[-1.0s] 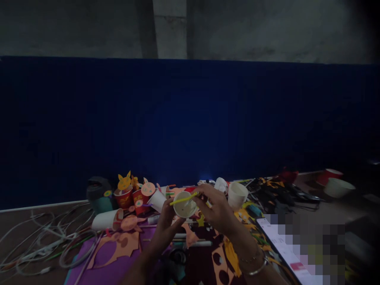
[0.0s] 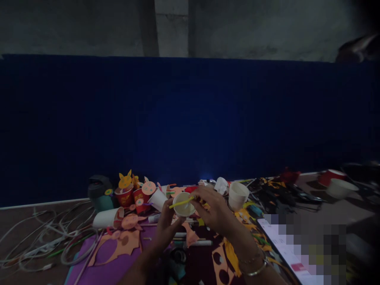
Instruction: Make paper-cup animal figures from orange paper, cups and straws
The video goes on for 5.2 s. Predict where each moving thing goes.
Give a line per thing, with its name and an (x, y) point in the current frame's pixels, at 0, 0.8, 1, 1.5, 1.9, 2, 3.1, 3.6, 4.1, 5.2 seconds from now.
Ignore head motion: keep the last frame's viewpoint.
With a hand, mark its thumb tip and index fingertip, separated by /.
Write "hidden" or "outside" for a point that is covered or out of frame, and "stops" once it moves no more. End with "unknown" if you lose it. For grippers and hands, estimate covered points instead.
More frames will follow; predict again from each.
white paper cup: (184, 204) (185, 206) (185, 207) (186, 210) (190, 213) (188, 212) (187, 214) (187, 214) (190, 217) (189, 212)
yellow and white straw assembly: (184, 202) (187, 199) (187, 200) hidden hidden hidden hidden hidden hidden (193, 205)
right hand: (195, 201)/(190, 199) (194, 200)/(187, 191) (190, 203)/(185, 201) (194, 208)/(190, 207) (197, 213)/(193, 212) (195, 212)/(192, 212) (195, 211)/(191, 214) (195, 208)/(190, 212) (189, 206)/(186, 203) (202, 207)/(199, 207)

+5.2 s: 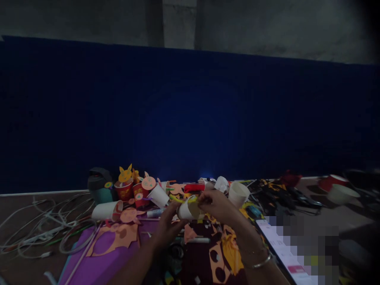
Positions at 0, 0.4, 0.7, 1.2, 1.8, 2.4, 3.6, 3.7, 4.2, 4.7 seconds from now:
white paper cup: (188, 209) (188, 209) (186, 206) (183, 199) (178, 204) (183, 210) (179, 205) (180, 205) (189, 216) (184, 214)
yellow and white straw assembly: (193, 202) (192, 199) (188, 198) (182, 192) (178, 197) (184, 204) (180, 195) (182, 195) (187, 204) (183, 202)
left hand: (186, 219)/(184, 204) (187, 219)/(183, 203) (185, 217)/(182, 202) (182, 211)/(178, 196) (181, 207)/(180, 196) (194, 222)/(185, 198) (172, 198)/(182, 192) (172, 200)/(181, 194) (176, 203)/(182, 205) (179, 202)/(182, 198)
right hand: (202, 205)/(199, 205) (200, 204)/(194, 204) (197, 203)/(192, 202) (200, 197)/(197, 198) (196, 212)/(198, 216) (188, 200)/(185, 199) (180, 211)/(183, 191) (180, 210)/(181, 196) (192, 217)/(187, 206) (185, 220)/(180, 202)

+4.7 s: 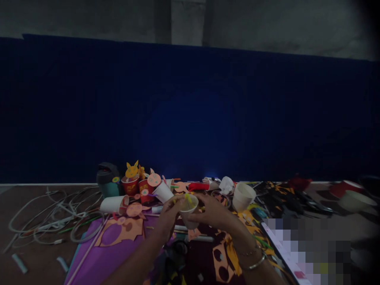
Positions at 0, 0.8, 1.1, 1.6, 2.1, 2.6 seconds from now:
white paper cup: (189, 211) (191, 213) (193, 218) (193, 220) (185, 207) (183, 224)
yellow and white straw assembly: (189, 200) (192, 198) (194, 200) (191, 202) (180, 192) (183, 200)
left hand: (184, 200)/(188, 196) (182, 199)/(186, 192) (184, 200)/(189, 202) (192, 206)/(195, 201) (176, 190)/(184, 191) (185, 198)/(187, 202)
right hand: (191, 218)/(185, 200) (187, 212)/(188, 197) (190, 215)/(190, 201) (188, 220)/(190, 186) (193, 194)/(191, 192) (189, 202)/(190, 207)

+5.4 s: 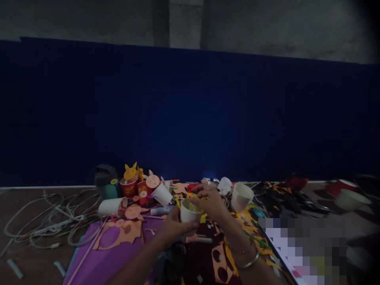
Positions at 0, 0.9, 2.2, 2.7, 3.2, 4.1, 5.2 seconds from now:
white paper cup: (191, 213) (190, 205) (193, 216) (183, 217) (182, 223) (182, 204) (173, 223)
yellow and white straw assembly: (192, 206) (191, 195) (187, 200) (181, 199) (183, 202) (182, 188) (174, 210)
right hand: (190, 199)/(195, 205) (189, 212)/(185, 191) (191, 217)/(185, 209) (185, 212)/(179, 198) (181, 213)/(179, 205) (188, 192)/(187, 188) (177, 200)/(174, 206)

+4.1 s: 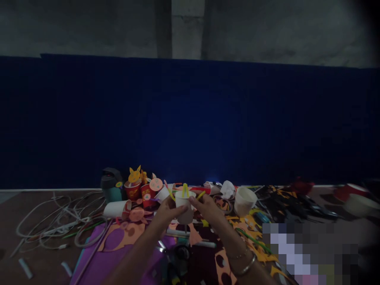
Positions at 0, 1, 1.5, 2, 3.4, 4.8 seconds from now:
white paper cup: (185, 207) (175, 227) (132, 228) (116, 238) (124, 234) (124, 234)
yellow and white straw assembly: (185, 192) (178, 211) (137, 206) (122, 217) (130, 215) (130, 215)
black-handled scissors: (181, 254) (181, 254) (174, 267) (181, 257) (206, 235) hidden
orange paper sheet with cut-outs: (132, 233) (132, 233) (132, 233) (132, 233) (150, 260) (156, 260)
small clear tape roll: hidden hidden hidden hidden (196, 244) (180, 250)
left hand: (187, 207)/(186, 195) (179, 232)/(177, 212) (131, 222)/(127, 211) (114, 232)/(101, 216) (166, 262)/(166, 263) (159, 278)/(168, 264)
right hand: (191, 195)/(189, 191) (180, 203)/(177, 209) (176, 266)/(175, 252) (188, 252)/(181, 249) (212, 232)/(206, 229) (183, 259)/(178, 253)

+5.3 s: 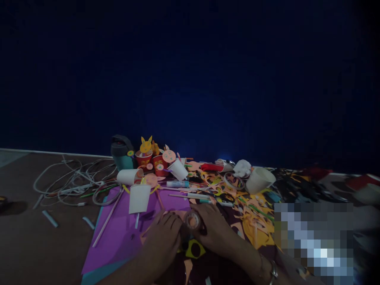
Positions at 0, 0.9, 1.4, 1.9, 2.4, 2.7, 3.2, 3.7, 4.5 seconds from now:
small clear tape roll: (193, 221) (203, 210) (193, 219) stops
left hand: (178, 233)/(184, 227) (175, 229)/(184, 224) (173, 234)/(184, 223) (177, 227)/(185, 223) (177, 227)/(185, 220) (184, 227)/(190, 216) (195, 226)/(190, 216) (195, 225)/(190, 218) (190, 225)/(189, 215)
right hand: (196, 228)/(190, 207) (205, 219)/(204, 193) (197, 226)/(189, 204) (199, 229)/(192, 200) (212, 202)/(206, 197) (211, 201)/(209, 202) (211, 198)/(209, 196) (206, 188)/(204, 195) (208, 196)/(202, 181)

